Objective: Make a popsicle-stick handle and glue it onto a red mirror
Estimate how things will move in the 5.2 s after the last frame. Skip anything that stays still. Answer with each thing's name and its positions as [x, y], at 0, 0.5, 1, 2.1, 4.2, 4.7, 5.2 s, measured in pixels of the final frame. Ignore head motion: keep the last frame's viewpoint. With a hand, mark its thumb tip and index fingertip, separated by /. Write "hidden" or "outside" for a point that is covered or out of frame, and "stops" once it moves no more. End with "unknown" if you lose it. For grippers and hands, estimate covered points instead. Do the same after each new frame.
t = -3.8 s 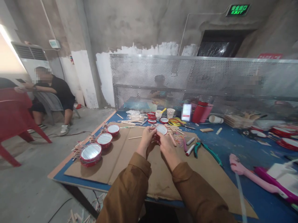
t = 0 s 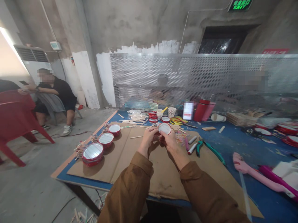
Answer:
small round red mirror: [164, 129] [164, 129] [161, 127] [163, 132] hidden [129, 151] [129, 151]
thin wooden popsicle stick: [137, 137] [137, 137] [137, 137] [137, 137] [137, 137] [148, 130] [156, 125]

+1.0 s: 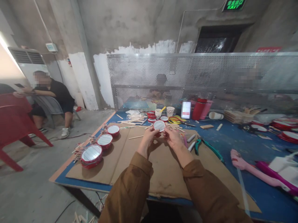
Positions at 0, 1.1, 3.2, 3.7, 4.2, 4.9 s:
small round red mirror: [159, 126] [161, 132] hidden [129, 152] stops
thin wooden popsicle stick: [136, 137] [136, 137] [136, 137] [147, 130] [154, 125] [168, 138]

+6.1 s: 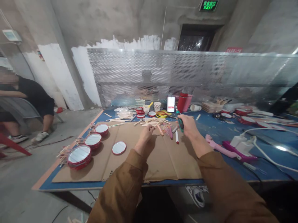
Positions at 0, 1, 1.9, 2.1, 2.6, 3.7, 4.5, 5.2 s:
teal-handled cutting pliers: [180, 121] [161, 134] [162, 135] [162, 135] [157, 133] [160, 130] [160, 131] [162, 131]
thin wooden popsicle stick: [154, 128] [148, 124] [147, 125] [146, 124] [147, 124] [142, 122] stops
left hand: [154, 128]/[155, 130] [148, 125]/[150, 127] [146, 130]/[147, 130] [147, 128]/[148, 129] [149, 123]/[149, 128] [142, 120]/[143, 124] [144, 123]/[144, 125] [144, 122]/[143, 126]
right hand: [178, 115]/[176, 118] [157, 129]/[156, 129] [158, 131]/[157, 130] [157, 132]/[154, 130] [155, 137]/[149, 127] [155, 132]/[158, 133] [156, 131]/[158, 131] [158, 130]/[158, 130]

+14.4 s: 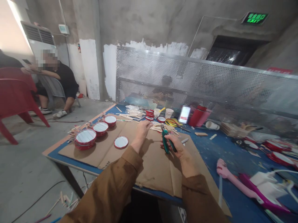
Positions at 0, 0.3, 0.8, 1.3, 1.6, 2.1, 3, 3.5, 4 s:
teal-handled cutting pliers: [167, 139] [167, 139] [166, 141] [166, 139] [165, 139] [165, 140] [173, 137] hidden hidden
thin wooden popsicle stick: [150, 123] [150, 124] [150, 125] [150, 124] [149, 124] [149, 124] [142, 125] [133, 125] [143, 126]
left hand: [151, 125]/[152, 127] [152, 125]/[152, 128] [150, 125]/[151, 127] [151, 124]/[150, 127] [151, 124]/[150, 127] [151, 124]/[150, 127] [143, 123]/[144, 124] [136, 125]/[138, 126] [148, 127]/[150, 123]
right hand: [164, 137]/[164, 137] [163, 138]/[164, 138] [161, 138]/[163, 139] [163, 136]/[162, 137] [163, 136]/[162, 137] [161, 139]/[162, 138] [171, 135]/[170, 135] unknown

